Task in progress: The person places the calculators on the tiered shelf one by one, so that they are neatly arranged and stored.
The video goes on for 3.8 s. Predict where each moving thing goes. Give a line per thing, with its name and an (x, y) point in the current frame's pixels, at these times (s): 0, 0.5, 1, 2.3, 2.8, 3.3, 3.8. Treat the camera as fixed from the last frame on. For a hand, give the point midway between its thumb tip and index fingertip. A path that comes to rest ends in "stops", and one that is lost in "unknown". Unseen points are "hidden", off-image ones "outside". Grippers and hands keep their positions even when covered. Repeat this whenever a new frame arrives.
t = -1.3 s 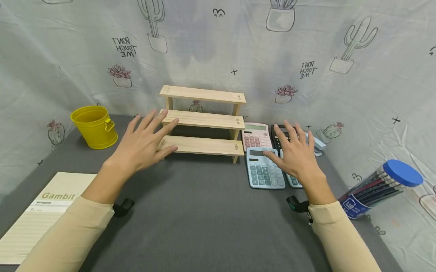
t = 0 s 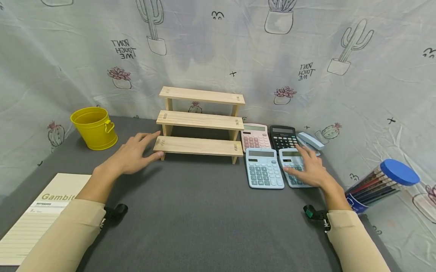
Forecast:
light blue calculator: (295, 167) (295, 167) (294, 167) (292, 153) (277, 140) (261, 128) (244, 118)
right hand: (290, 157) (290, 161) (289, 163) (291, 148) (276, 136) (260, 125) (240, 115)

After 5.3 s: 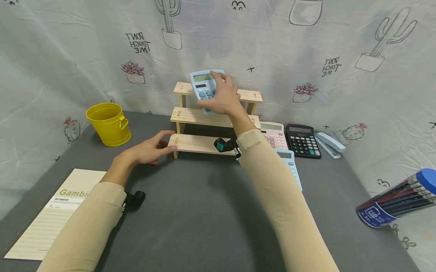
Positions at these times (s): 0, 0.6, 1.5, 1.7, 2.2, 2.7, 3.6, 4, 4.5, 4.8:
light blue calculator: (210, 91) (203, 88) stops
right hand: (202, 84) (193, 82) (193, 88) (193, 88) (191, 88) (194, 86) (222, 99) (242, 115) (264, 133) (271, 143)

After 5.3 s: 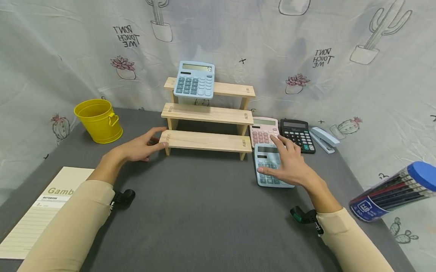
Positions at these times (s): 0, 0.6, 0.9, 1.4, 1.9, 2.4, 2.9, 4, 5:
light blue calculator: (273, 165) (273, 165) (273, 165) (272, 163) (275, 162) (278, 151) (276, 139) (253, 106) (238, 90)
right hand: (264, 152) (262, 158) (263, 161) (262, 160) (267, 156) (270, 149) (267, 136) (240, 105) (224, 87)

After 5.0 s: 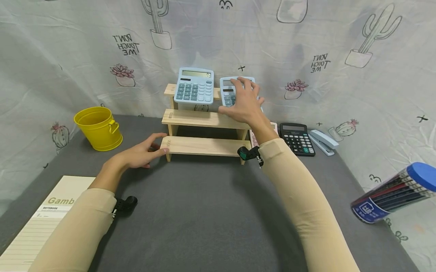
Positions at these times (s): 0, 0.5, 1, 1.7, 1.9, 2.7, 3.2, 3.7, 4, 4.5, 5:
light blue calculator: (238, 95) (235, 91) (234, 90) (230, 89) stops
right hand: (224, 92) (219, 92) (220, 97) (219, 95) (219, 95) (229, 98) (246, 106) (264, 116) (274, 123) (285, 129) (288, 135)

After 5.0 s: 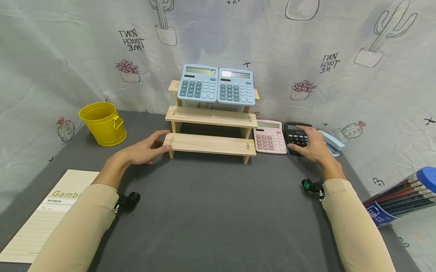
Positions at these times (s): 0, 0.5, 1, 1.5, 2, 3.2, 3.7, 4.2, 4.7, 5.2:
black calculator: (301, 139) (299, 138) (300, 139) (301, 140) (309, 138) (307, 139) (291, 141) (271, 142) (250, 136) (229, 136)
right hand: (293, 136) (291, 137) (293, 138) (293, 138) (298, 135) (291, 136) (278, 139) (258, 141) (238, 140) (224, 140)

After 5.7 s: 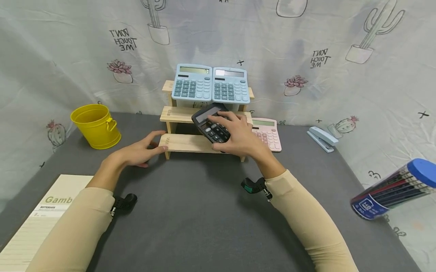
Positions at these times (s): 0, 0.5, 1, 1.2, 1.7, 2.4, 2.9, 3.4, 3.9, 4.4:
black calculator: (215, 125) (204, 122) (197, 116) (195, 116) (194, 116) (191, 113) stops
right hand: (208, 131) (197, 124) (189, 116) (187, 115) (191, 119) (185, 115) (185, 113) (186, 115) (192, 123) (213, 130)

